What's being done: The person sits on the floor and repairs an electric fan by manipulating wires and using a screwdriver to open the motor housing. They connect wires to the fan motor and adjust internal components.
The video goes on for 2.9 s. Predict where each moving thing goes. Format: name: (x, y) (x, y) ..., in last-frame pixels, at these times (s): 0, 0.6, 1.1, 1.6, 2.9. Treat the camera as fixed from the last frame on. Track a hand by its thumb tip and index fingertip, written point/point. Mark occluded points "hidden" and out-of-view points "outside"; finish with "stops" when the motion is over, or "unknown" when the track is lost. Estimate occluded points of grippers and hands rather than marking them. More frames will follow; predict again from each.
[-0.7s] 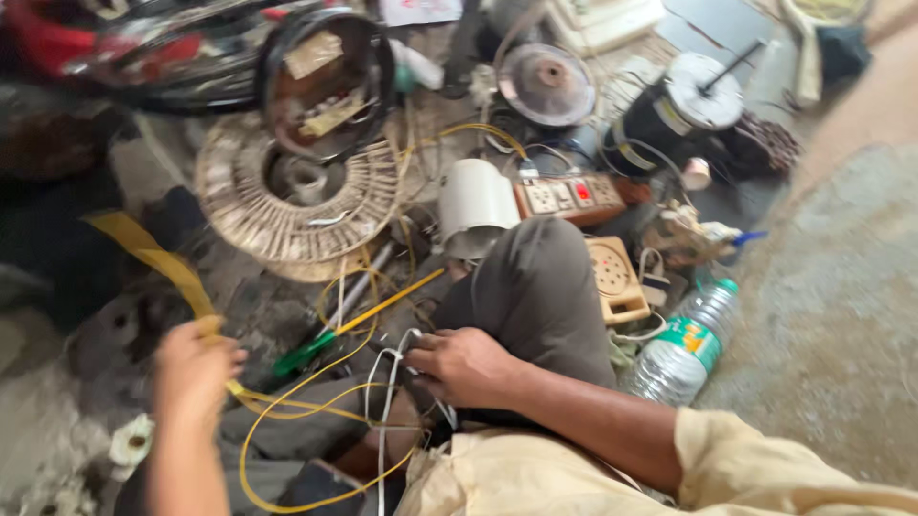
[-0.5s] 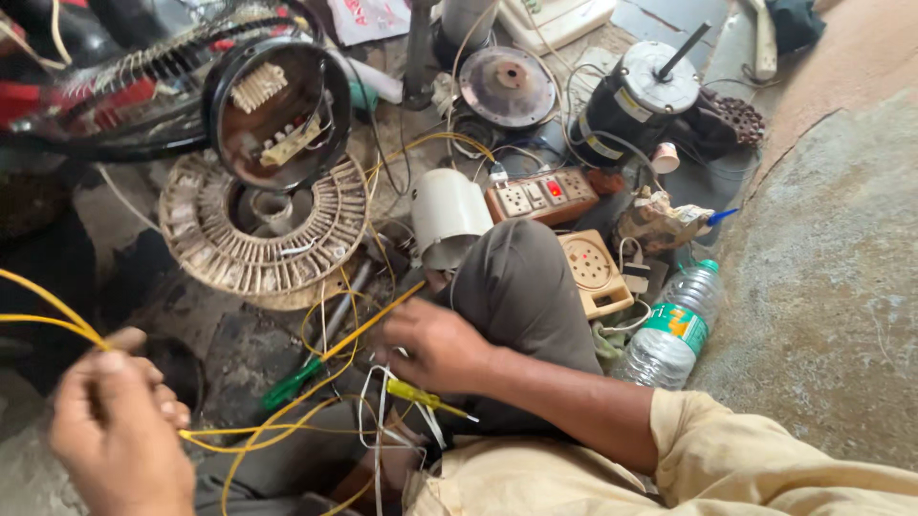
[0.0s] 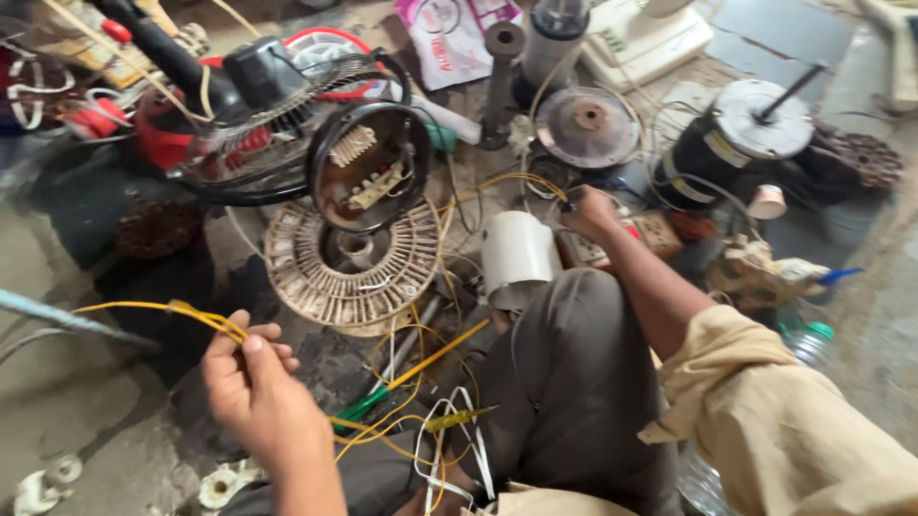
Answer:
yellow test wires with black plug: (241, 337) (252, 313) (252, 324) (376, 288) (392, 287)
left hand: (253, 337)/(255, 323) (258, 303)/(257, 309) (253, 306)/(255, 313) (376, 286)/(381, 289) (388, 263)/(382, 262)
right hand: (559, 218)/(570, 197) (586, 231)/(585, 211) (588, 241)/(589, 224) (435, 272)/(420, 266) (467, 213)/(471, 228)

